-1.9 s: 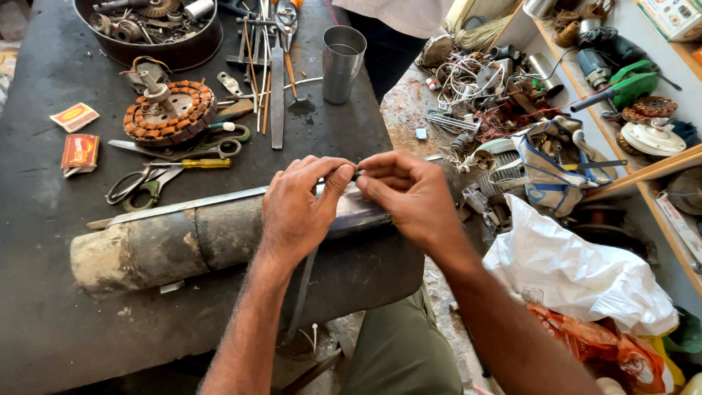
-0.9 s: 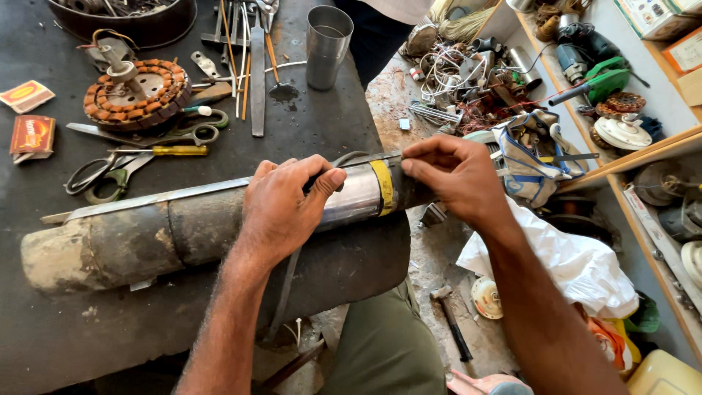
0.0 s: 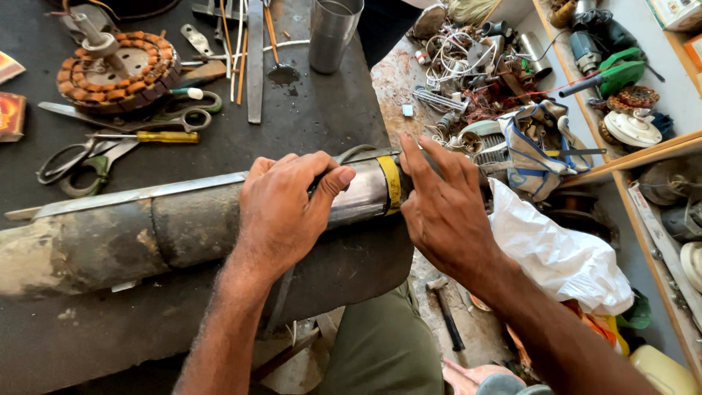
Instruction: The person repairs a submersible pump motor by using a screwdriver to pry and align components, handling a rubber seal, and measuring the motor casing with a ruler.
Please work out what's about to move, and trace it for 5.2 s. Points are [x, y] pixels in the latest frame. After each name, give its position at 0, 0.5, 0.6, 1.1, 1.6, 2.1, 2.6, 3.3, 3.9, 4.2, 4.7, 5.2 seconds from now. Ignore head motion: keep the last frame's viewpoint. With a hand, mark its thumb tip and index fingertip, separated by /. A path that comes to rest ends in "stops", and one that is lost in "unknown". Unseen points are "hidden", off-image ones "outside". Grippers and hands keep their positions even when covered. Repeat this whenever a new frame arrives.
left hand: [353, 171]/[336, 180] [349, 170]/[332, 181] [350, 171]/[333, 183] [353, 175]/[335, 183] [354, 173]/[335, 184] [351, 173]/[334, 185] [352, 171]/[333, 184] [350, 168]/[332, 180] [338, 149]/[316, 167] [335, 144]/[312, 162] [338, 139]/[313, 155] [337, 135]/[313, 151]
right hand: [413, 197]/[406, 136] [434, 143]/[419, 101] [445, 146]/[424, 110] [413, 197]/[403, 157] [413, 181]/[400, 155] [405, 196]/[399, 160] [403, 217]/[396, 181] [411, 209]/[412, 169] [415, 239]/[415, 186] [413, 247]/[417, 193] [410, 258]/[414, 210] [420, 226]/[414, 169]

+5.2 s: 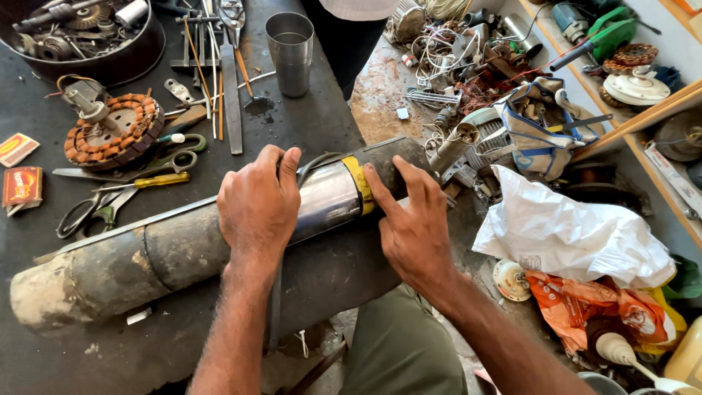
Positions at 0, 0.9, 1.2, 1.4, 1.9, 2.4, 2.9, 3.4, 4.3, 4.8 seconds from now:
left hand: [296, 150]/[282, 167] [296, 147]/[282, 165] [292, 146]/[278, 164] [293, 148]/[278, 168] [293, 148]/[276, 168] [289, 151]/[276, 171] [290, 156]/[278, 176] [288, 153]/[279, 176] [292, 157]/[283, 177] [289, 160]/[281, 185]
right hand: [391, 217]/[370, 167] [400, 236]/[382, 195] [401, 249]/[381, 215] [402, 242]/[390, 204] [390, 235]/[375, 186] [385, 201]/[362, 157] [401, 189]/[377, 150] [394, 189]/[365, 155] [359, 134]/[334, 100] [282, 93]/[267, 71]

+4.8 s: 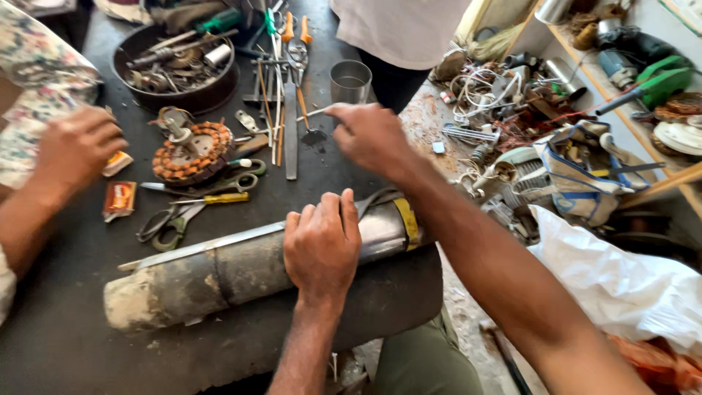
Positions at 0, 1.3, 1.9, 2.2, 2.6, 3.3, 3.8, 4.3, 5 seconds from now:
right hand: [341, 129]/[330, 110] [432, 211]/[419, 187] [434, 219]/[422, 183] [434, 228]/[420, 194] [437, 219]/[419, 182] [449, 199]/[415, 174] [437, 232]/[405, 196] [446, 244]/[436, 187] [434, 242]/[414, 211]

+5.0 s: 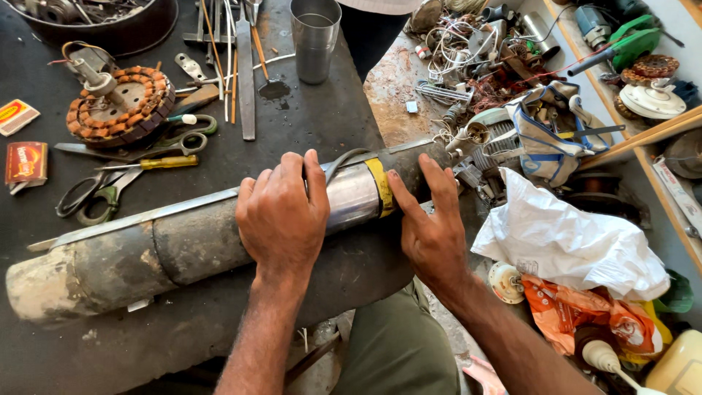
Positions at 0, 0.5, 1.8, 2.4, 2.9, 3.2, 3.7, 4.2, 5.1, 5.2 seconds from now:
right hand: [411, 209]/[390, 176] [408, 204]/[383, 172] [411, 206]/[394, 164] [419, 197]/[390, 157] [424, 201]/[405, 163] [416, 196]/[390, 155] [415, 208]/[401, 158] [417, 194]/[381, 158] [417, 228]/[397, 183] [417, 232]/[398, 184]

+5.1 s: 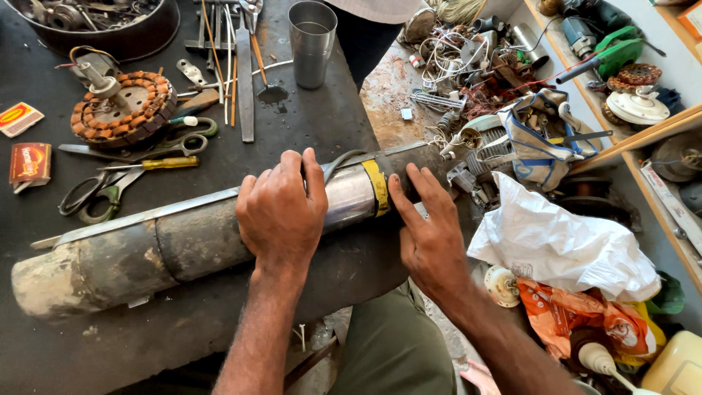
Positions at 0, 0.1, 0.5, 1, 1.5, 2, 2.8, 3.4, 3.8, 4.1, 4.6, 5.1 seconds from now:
cylindrical submersible pump motor: [228, 233] [228, 233] [230, 232] [232, 234] [234, 231] [231, 232] [229, 233] [229, 233] [230, 217] [230, 220] [227, 224] [226, 217]
left hand: [308, 152]/[300, 179] [308, 152]/[300, 179] [315, 158]/[304, 169] [332, 172]/[315, 177] [326, 179]/[311, 185] [329, 179]/[318, 169] [322, 179]/[309, 186] [324, 181]/[308, 189] [318, 161]/[307, 172] [327, 160]/[317, 169] [316, 191]/[331, 182] [322, 162]/[303, 171]
right hand: [412, 223]/[392, 179] [412, 227]/[393, 180] [412, 238]/[395, 192] [412, 202]/[420, 192] [405, 159]/[387, 140] [398, 167]/[380, 157] [402, 190]/[384, 165] [432, 213]/[417, 184] [412, 211]/[401, 171] [404, 212]/[391, 172] [414, 215]/[404, 178] [414, 198]/[398, 164]

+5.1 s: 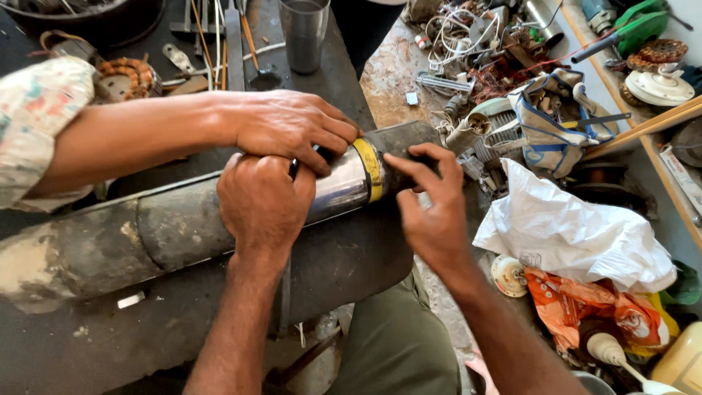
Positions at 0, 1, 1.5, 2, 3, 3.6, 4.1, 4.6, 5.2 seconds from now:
left hand: [313, 156]/[293, 166] [306, 143]/[294, 162] [302, 146]/[292, 165] [295, 137]/[285, 155] [254, 133]/[252, 145] [272, 127]/[265, 146] [271, 126]/[265, 146] [275, 111]/[265, 129] [294, 125]/[283, 134]
right hand: [411, 192]/[394, 156] [402, 192]/[384, 151] [416, 170]/[393, 134] [402, 178]/[376, 141] [439, 193]/[435, 153] [410, 193]/[382, 149] [411, 197]/[384, 153] [409, 204]/[382, 164] [412, 198]/[378, 157]

